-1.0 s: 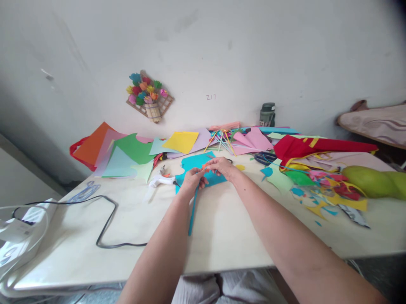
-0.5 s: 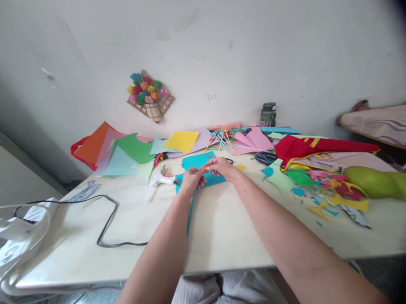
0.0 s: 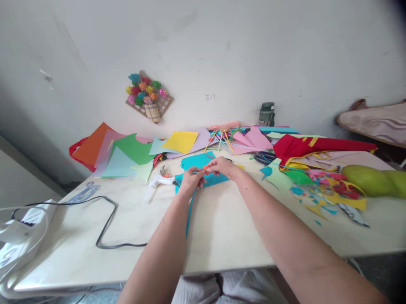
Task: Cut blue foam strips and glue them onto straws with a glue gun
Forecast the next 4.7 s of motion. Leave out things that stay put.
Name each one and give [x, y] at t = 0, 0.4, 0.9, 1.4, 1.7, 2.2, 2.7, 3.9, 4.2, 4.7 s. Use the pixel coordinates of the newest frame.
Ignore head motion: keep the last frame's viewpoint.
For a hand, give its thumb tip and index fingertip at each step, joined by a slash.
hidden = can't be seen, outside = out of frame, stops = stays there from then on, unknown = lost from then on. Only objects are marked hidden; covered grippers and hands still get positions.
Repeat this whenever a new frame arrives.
blue straw with pink flower tip: [192, 201] [192, 197] [193, 197] [193, 197] [193, 197] [194, 197] [193, 198] [196, 196] [199, 196] [201, 198]
right hand: [207, 171]/[206, 170] [208, 169]/[206, 167] [208, 167]/[205, 166] [208, 167]/[210, 170] [208, 167]/[210, 170] [208, 166]/[205, 167] [208, 170]/[209, 170] [207, 159]/[207, 164] stops

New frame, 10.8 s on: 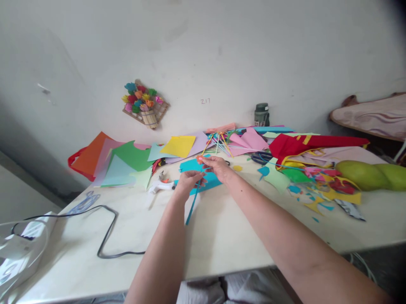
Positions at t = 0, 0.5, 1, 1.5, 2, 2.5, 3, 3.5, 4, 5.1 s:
blue straw with pink flower tip: [196, 193] [193, 186] [193, 186] [187, 175] [187, 173] [192, 177] [194, 172] [187, 166] [189, 167] [199, 165]
left hand: [206, 172]/[205, 176] [191, 164]/[193, 163] [204, 174]/[205, 176] [184, 161]/[185, 159] [176, 162]/[178, 161] [176, 163]/[177, 163] [189, 165]/[190, 167] [187, 165]/[189, 166] [188, 165]/[190, 166] [175, 161]/[175, 158]
right hand: [202, 159]/[201, 161] [203, 164]/[204, 164] [223, 145]/[222, 145] [194, 170]/[194, 175] [191, 181]/[194, 183] [196, 182]/[198, 183] [196, 179]/[198, 180] [197, 178]/[200, 179] [198, 178]/[199, 179] [198, 168]/[199, 170]

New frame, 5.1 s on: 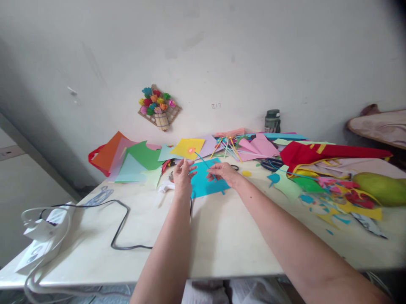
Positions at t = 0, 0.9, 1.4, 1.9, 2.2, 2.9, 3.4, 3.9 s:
blue straw with pink flower tip: [209, 167] [215, 169] [214, 165] [213, 173] [223, 172] [224, 168] [218, 173] [220, 177]
left hand: [186, 162]/[186, 159] [206, 172]/[203, 176] [189, 165]/[188, 166] [168, 163]/[169, 169] [148, 166]/[150, 173] [192, 169]/[189, 160] [194, 168]/[195, 169] [208, 174]/[205, 178]
right hand: [208, 171]/[209, 172] [211, 165]/[211, 166] [212, 166]/[211, 167] [212, 171]/[213, 172] [223, 175]/[222, 176] [222, 170]/[222, 171] [220, 174]/[214, 173] [208, 169]/[209, 175]

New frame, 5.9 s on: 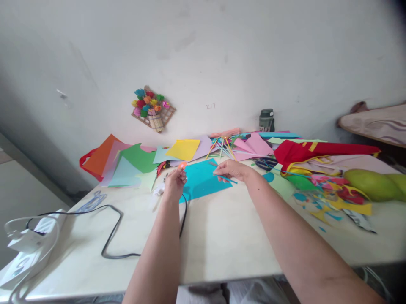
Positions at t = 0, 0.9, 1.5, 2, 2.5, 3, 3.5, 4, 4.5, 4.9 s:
blue straw with pink flower tip: [211, 173] [231, 161] [229, 151] stops
left hand: [183, 168]/[183, 169] [192, 171]/[193, 174] [202, 172]/[204, 178] [202, 172]/[204, 179] [199, 169]/[195, 180] [200, 173]/[203, 175] [191, 170]/[188, 180] [192, 171]/[191, 175] [201, 162]/[200, 170] [218, 136]/[221, 146]
right hand: [214, 174]/[216, 175] [227, 154]/[227, 155] [227, 148]/[227, 149] [229, 149]/[228, 149] unknown

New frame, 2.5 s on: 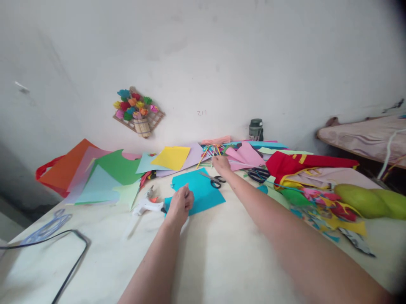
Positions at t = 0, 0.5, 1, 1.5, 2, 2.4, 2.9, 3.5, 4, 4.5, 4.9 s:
white hot glue gun: [146, 206] [146, 206] [146, 206] [146, 206] [146, 206] [146, 206] [146, 206] [146, 206] [146, 206] [146, 206] [137, 212]
left hand: [190, 184]/[184, 196] [191, 189]/[193, 191] [180, 184]/[176, 196] [181, 186]/[180, 191] [193, 178]/[190, 187] [213, 149]/[216, 160] [220, 163]/[218, 166] [201, 170]/[201, 174] [226, 203]/[209, 191] [182, 190]/[175, 189] [162, 201]/[162, 196]

